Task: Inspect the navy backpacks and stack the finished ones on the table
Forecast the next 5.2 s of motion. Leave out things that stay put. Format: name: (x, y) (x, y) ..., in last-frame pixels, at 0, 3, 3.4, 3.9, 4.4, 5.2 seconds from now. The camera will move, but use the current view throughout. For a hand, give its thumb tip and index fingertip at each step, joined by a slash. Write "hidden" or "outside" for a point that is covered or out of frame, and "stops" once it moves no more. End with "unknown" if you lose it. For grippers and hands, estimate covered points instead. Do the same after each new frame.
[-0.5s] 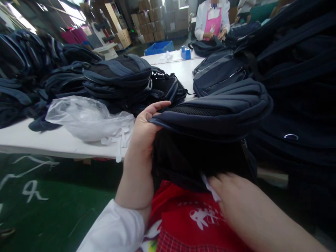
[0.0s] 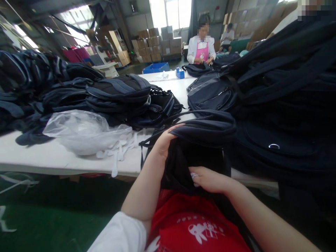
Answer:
navy backpack: (192, 143) (190, 151) (195, 152) (197, 155) (192, 156) (193, 155)
left hand: (183, 133)/(184, 124) (208, 148)/(215, 143) (217, 154)/(220, 150) (243, 159)/(244, 155) (244, 165)/(237, 156) (240, 183)/(226, 175)
right hand: (192, 181)/(182, 183) (219, 164)/(213, 163) (241, 165)/(240, 157) (242, 165)/(239, 165) (245, 185)/(243, 189) (234, 194)/(230, 190)

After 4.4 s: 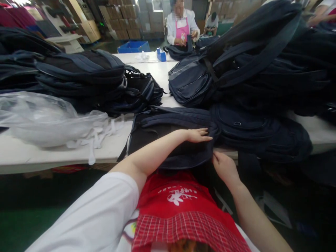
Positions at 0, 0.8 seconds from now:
left hand: (212, 139)/(209, 133) (208, 154)/(199, 149)
right hand: (212, 155)/(211, 159) (203, 162)/(201, 161)

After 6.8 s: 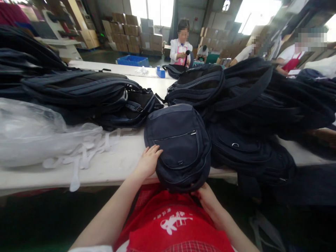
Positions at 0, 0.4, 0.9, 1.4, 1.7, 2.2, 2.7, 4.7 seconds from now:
navy backpack: (177, 146) (174, 145) (176, 148) (169, 151) (168, 152) stops
left hand: (153, 158)/(162, 151) (192, 161)/(185, 157) (189, 160)/(186, 164) (179, 159)/(177, 167) (172, 159)/(174, 161) (173, 159)/(174, 162) (173, 159)/(175, 163) (156, 145)/(158, 142)
right hand: (190, 184)/(191, 183) (177, 190)/(176, 182) (181, 198)/(177, 188) (203, 172)/(204, 178) (201, 148)/(203, 142) (199, 141)/(200, 142) (199, 139)/(200, 141) (184, 191)/(186, 191)

